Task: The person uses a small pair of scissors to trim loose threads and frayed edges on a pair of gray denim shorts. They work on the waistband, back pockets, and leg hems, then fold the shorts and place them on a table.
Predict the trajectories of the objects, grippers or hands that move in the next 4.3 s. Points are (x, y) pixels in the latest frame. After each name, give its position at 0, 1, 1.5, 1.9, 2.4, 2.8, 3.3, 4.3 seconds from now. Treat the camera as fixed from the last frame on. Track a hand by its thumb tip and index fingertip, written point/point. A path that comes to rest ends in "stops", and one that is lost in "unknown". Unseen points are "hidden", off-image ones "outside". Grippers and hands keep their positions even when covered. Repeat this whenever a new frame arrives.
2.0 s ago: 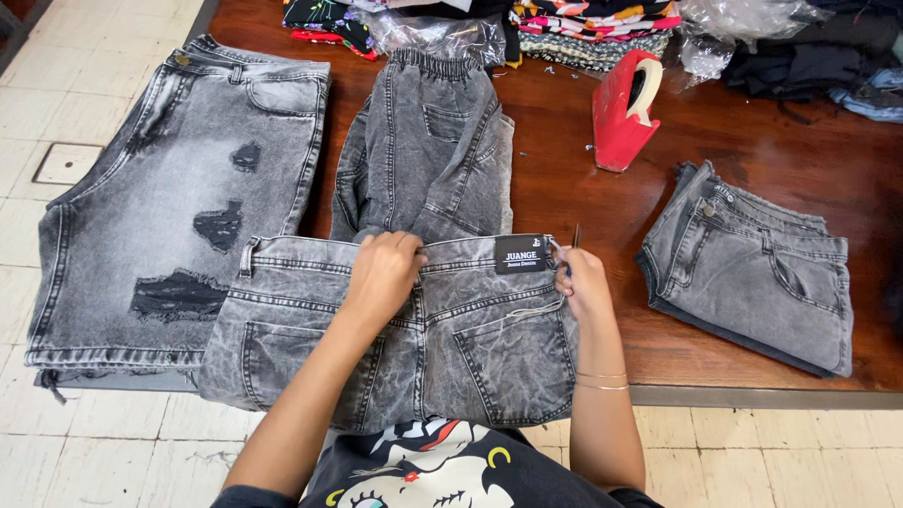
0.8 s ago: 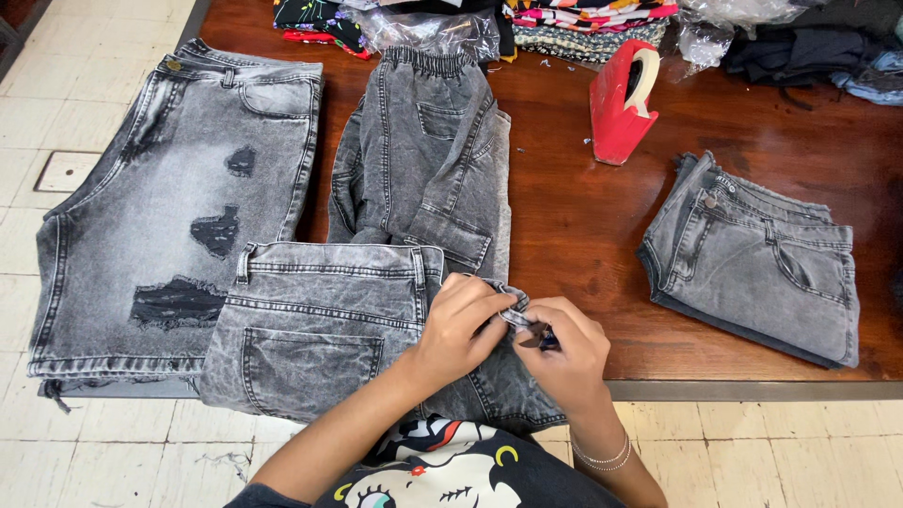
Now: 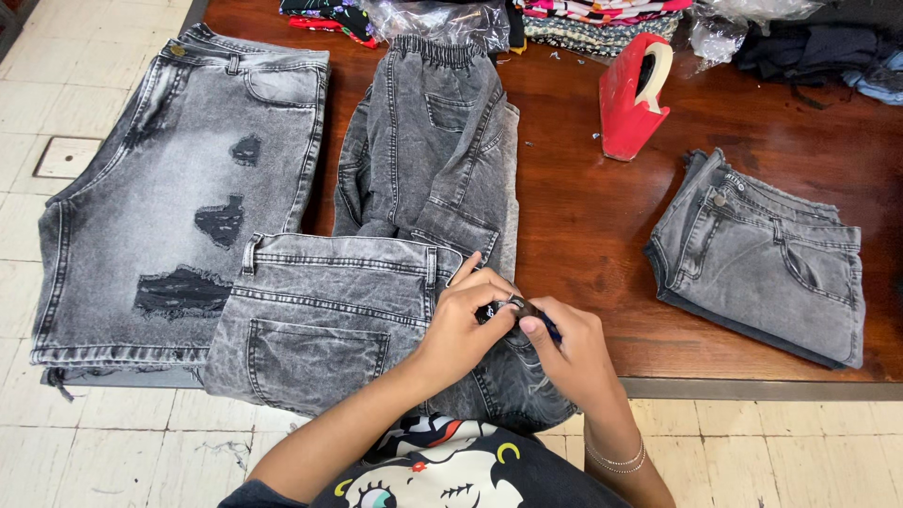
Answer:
gray acid-wash denim cargo shorts: (381, 336) (378, 336) (421, 340) (407, 446) (387, 251) (385, 283) (376, 275) (373, 297)
small thread scissors: (536, 316) (549, 311) (638, 302) (810, 375) (599, 72) (487, 187) (460, 240) (519, 452)
left hand: (516, 312)/(514, 317) (521, 345)/(535, 319) (288, 285)/(279, 262) (28, 423)/(89, 419) (164, 86)/(142, 25) (407, 277)/(399, 231) (431, 333)/(412, 284) (143, 392)/(148, 389)
right hand: (528, 319)/(521, 317) (523, 330)/(516, 299) (587, 312)/(633, 324) (706, 384)/(731, 369) (545, 82)/(585, 84) (479, 195)/(475, 185) (473, 253)/(463, 239) (519, 469)/(515, 467)

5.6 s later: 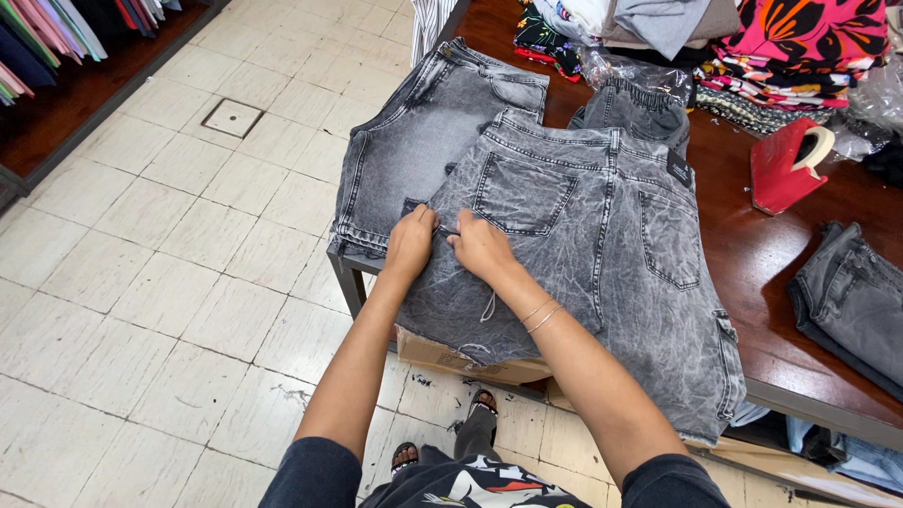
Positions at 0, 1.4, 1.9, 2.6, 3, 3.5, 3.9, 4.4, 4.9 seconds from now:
small thread scissors: (449, 231) (485, 318) (494, 421) (486, 413) (459, 415) (437, 405) (460, 440) (483, 421) (474, 418)
left hand: (443, 219)/(439, 226) (402, 275)/(402, 282) (459, 341)/(456, 349) (444, 397)/(446, 401) (434, 417)/(436, 423) (435, 431)/(441, 441) (439, 408)/(433, 389) (483, 398)/(494, 411) (478, 416)/(484, 430)
right hand: (450, 244)/(462, 235) (477, 330)/(486, 333) (489, 431)/(488, 442) (477, 427)/(478, 425) (452, 418)/(453, 428) (436, 409)/(437, 423) (449, 441)/(456, 458) (473, 428)/(477, 439) (463, 420)/(466, 422)

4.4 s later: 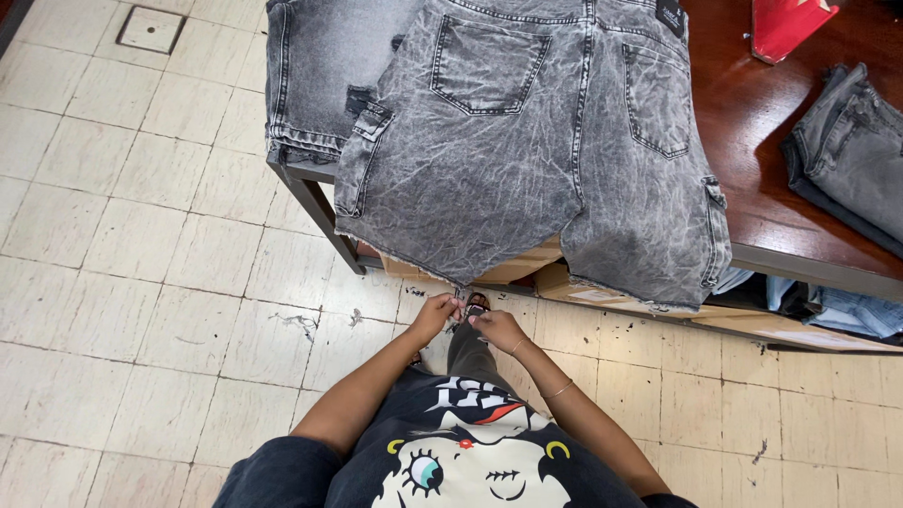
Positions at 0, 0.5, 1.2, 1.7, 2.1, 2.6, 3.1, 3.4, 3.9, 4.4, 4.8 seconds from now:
gray acid-wash denim cargo shorts: (550, 141) (552, 140) (544, 138) (549, 143) (550, 137) (578, 140) (549, 134) (558, 149) (581, 155) (558, 158) (572, 162)
small thread scissors: (471, 315) (462, 313) (487, 356) (499, 356) (547, 333) (613, 345) (691, 314) (682, 322) (695, 341) (695, 330) (713, 327)
left hand: (468, 292)/(480, 304) (464, 310)/(472, 322) (466, 281)/(466, 265) (468, 287)/(465, 285) (467, 287)/(468, 279) (479, 325)/(470, 316) (534, 333)/(535, 327) (620, 280)/(605, 276) (646, 311)/(641, 337) (611, 333)/(620, 349) (646, 370)/(646, 390)
right hand: (462, 322)/(467, 332) (451, 316)/(455, 318) (469, 360)/(483, 374) (483, 359)/(493, 375) (529, 343)/(537, 349) (599, 351)/(602, 354) (659, 312)/(671, 306) (658, 314)/(660, 313) (671, 344)/(670, 340) (676, 332)/(671, 329) (705, 316)/(697, 310)

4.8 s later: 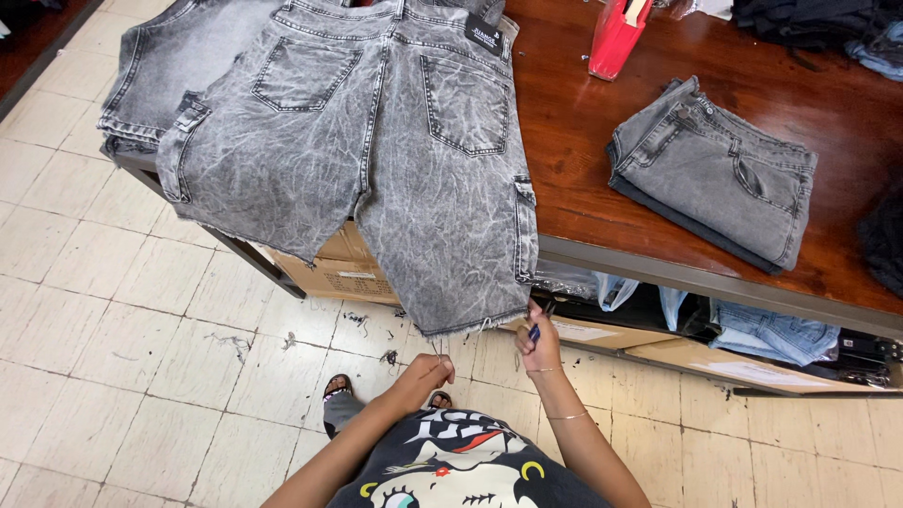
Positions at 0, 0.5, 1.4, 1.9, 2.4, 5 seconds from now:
gray acid-wash denim cargo shorts: (364, 155) (374, 164) (357, 207) (370, 242) (285, 240) (457, 159)
small thread scissors: (538, 326) hidden hidden (559, 273) (535, 258) (687, 65)
left hand: (458, 365)/(458, 387) (420, 390)/(404, 400) (487, 261)/(495, 227) (369, 286)/(376, 269) outside unknown
right hand: (528, 314)/(524, 308) (553, 287)/(556, 266) (432, 439)/(451, 424) (514, 284)/(530, 271) (492, 275)/(497, 242) (657, 66)/(675, 76)

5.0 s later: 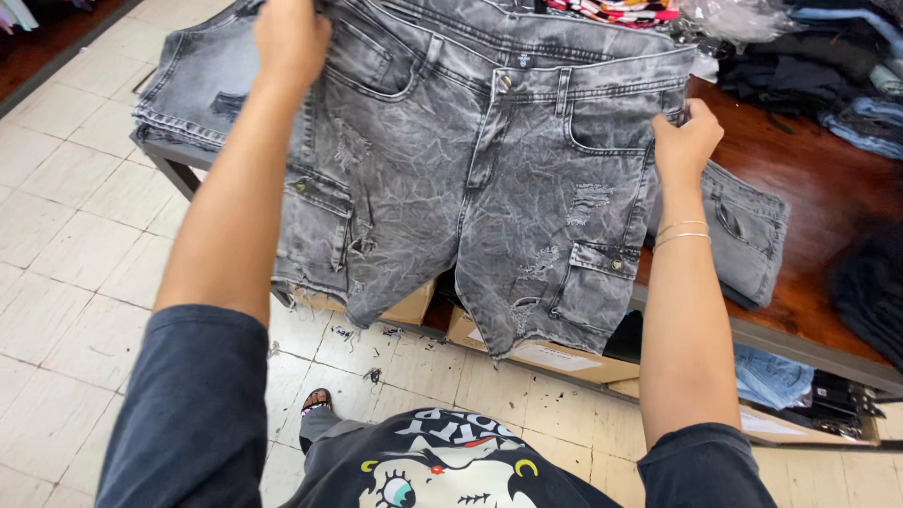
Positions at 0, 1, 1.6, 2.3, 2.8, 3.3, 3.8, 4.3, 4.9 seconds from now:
gray acid-wash denim cargo shorts: (473, 176) (497, 210) (484, 208) (466, 207) (461, 204) (463, 200) (463, 198) (460, 190) (466, 193)
small thread scissors: (684, 113) (482, 356) (410, 359) (311, 347) (306, 344) (299, 341) (296, 334) (318, 344) (330, 346)
right hand: (659, 112)/(674, 121) (465, 362)/(463, 371) (393, 368)/(390, 372) (302, 344)/(304, 360) (295, 345)/(302, 361) (288, 338)/(295, 353) (285, 327)/(290, 346) (316, 342)/(315, 360) (323, 347)/(326, 365)

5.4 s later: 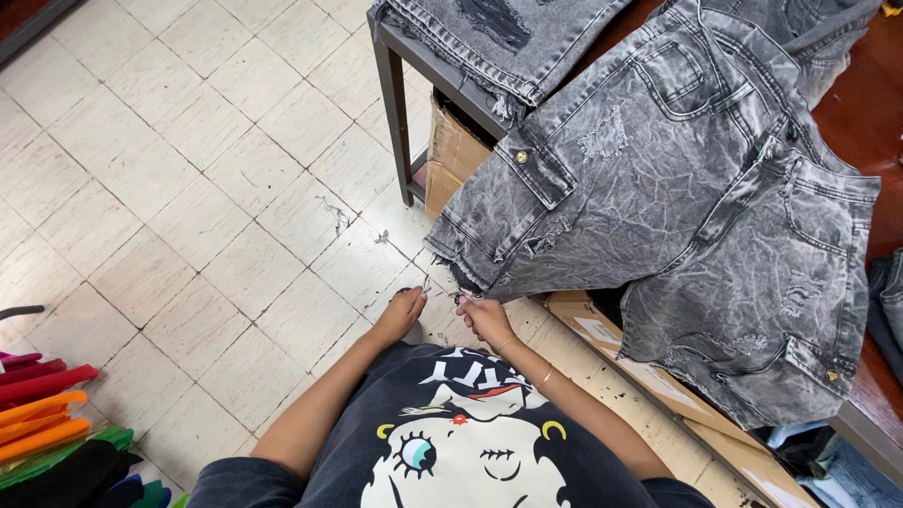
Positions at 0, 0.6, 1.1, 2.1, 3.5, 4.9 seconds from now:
gray acid-wash denim cargo shorts: (684, 205) (684, 212) (683, 214) (691, 214) (681, 227) (685, 215)
small thread scissors: (461, 299) (446, 280) (449, 275) (573, 406) (483, 333) (494, 327)
left hand: (435, 291)/(429, 306) (433, 292)/(426, 305) (431, 296)/(426, 308) (549, 248)/(537, 244) (481, 323)/(481, 337) (498, 333)/(491, 339)
right hand: (460, 297)/(453, 313) (438, 267)/(435, 287) (442, 267)/(440, 286) (571, 389)/(554, 404) (473, 329)/(473, 342) (486, 324)/(486, 336)

